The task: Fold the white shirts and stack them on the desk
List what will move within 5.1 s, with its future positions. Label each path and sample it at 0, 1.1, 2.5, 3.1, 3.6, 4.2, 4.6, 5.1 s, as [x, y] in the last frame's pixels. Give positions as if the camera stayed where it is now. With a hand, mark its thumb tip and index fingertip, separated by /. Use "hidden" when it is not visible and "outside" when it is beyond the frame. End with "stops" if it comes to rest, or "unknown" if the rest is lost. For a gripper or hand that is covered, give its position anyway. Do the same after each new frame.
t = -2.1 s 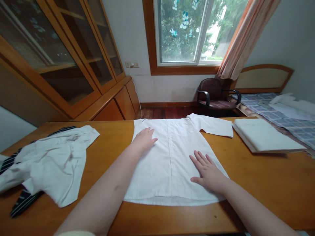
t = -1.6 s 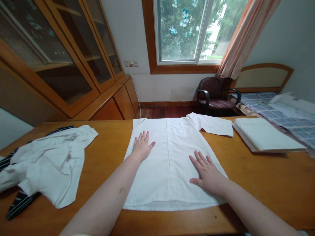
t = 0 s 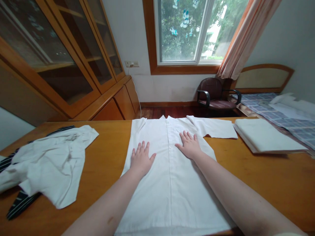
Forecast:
white long-sleeved button-up shirt: [171, 155] [170, 163] [169, 171] stops
left hand: [154, 153]/[148, 143] [154, 149]/[149, 147] [149, 141]/[149, 138] [133, 135]/[132, 133] [118, 135]/[120, 128] [109, 133]/[112, 127] [113, 132]/[105, 127] [148, 147]/[149, 140]
right hand: [176, 144]/[181, 134] [176, 151]/[181, 140] [174, 146]/[177, 136] [175, 147]/[177, 137] unknown

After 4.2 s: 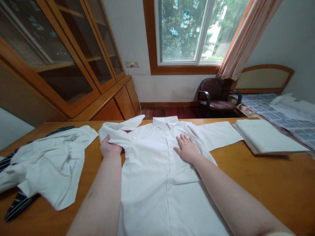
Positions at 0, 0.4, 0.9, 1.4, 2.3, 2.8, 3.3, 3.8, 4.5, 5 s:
left hand: [109, 133]/[112, 128] [113, 132]/[105, 128] [148, 148]/[149, 141] [131, 136]/[127, 136] [145, 139]/[148, 135] [156, 151]/[163, 141] [158, 150]/[164, 145] [153, 145]/[157, 138] [153, 145]/[155, 139] [137, 138]/[135, 139]

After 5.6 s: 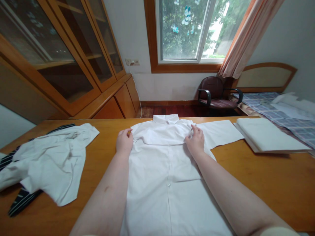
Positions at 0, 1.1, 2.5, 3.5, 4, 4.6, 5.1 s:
left hand: [131, 133]/[132, 130] [132, 139]/[131, 134] [127, 144]/[127, 138] [130, 125]/[129, 129] [126, 122]/[123, 118] [130, 132]/[134, 123] [123, 120]/[131, 124]
right hand: [189, 136]/[191, 126] [198, 129]/[196, 128] [189, 135]/[189, 131] [186, 135]/[184, 131] [185, 135]/[183, 132] [178, 141]/[180, 134] [182, 138]/[180, 139]

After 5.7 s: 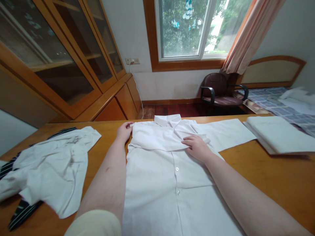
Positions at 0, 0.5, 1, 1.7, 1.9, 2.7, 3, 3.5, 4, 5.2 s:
left hand: [133, 127]/[133, 123] [130, 125]/[127, 121] [126, 149]/[128, 145] [132, 148]/[135, 146] [132, 151]/[137, 149] [133, 149]/[134, 147] [133, 149]/[135, 146] [134, 147]/[134, 148] [134, 147]/[134, 148] [131, 150]/[131, 147]
right hand: [189, 147]/[182, 143] [191, 146]/[184, 139] [187, 146]/[187, 135] [185, 141]/[185, 137] [186, 142]/[188, 136] [217, 128]/[217, 128] [211, 132]/[211, 128] [149, 126]/[149, 124] [139, 122]/[142, 125] [139, 123]/[141, 122]

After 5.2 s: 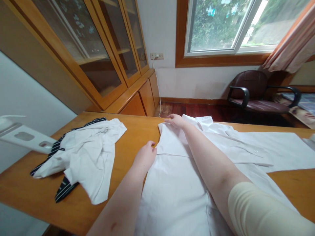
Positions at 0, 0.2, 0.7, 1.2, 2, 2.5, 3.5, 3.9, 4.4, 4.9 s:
white long-sleeved button-up shirt: [203, 182] [203, 181] [204, 182] [204, 182] [204, 183] [206, 185] [209, 190] [207, 189] stops
left hand: [155, 148]/[155, 145] [160, 152]/[158, 144] [154, 151]/[159, 151] [158, 152]/[165, 150] [172, 154]/[169, 143] [171, 151]/[168, 144] [168, 150]/[167, 142] [161, 148]/[165, 143] [176, 132]/[168, 126] [166, 124]/[161, 120]
right hand: [164, 122]/[166, 120] [166, 124]/[169, 126] [171, 129]/[172, 127] [168, 129]/[173, 127] [170, 126]/[173, 125] [223, 154]/[217, 150] [249, 203]/[251, 210] [244, 181]/[248, 185] [246, 178]/[249, 185] [251, 193]/[257, 202]

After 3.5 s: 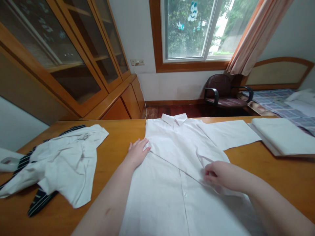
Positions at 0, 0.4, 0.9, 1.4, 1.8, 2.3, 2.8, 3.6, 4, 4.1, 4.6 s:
left hand: [149, 147]/[148, 141] [142, 147]/[147, 141] [156, 131]/[150, 126] [147, 125]/[143, 122] [149, 129]/[149, 123] [147, 127]/[145, 122] [151, 126]/[147, 123] [157, 129]/[153, 123] [151, 127]/[149, 121] stops
right hand: [208, 175]/[210, 179] [207, 160]/[211, 163] [208, 158]/[212, 163] [211, 168]/[216, 173] [211, 173]/[217, 175] [212, 176]/[219, 178] [210, 175]/[217, 177] [208, 160]/[215, 167] [209, 161]/[215, 166] stops

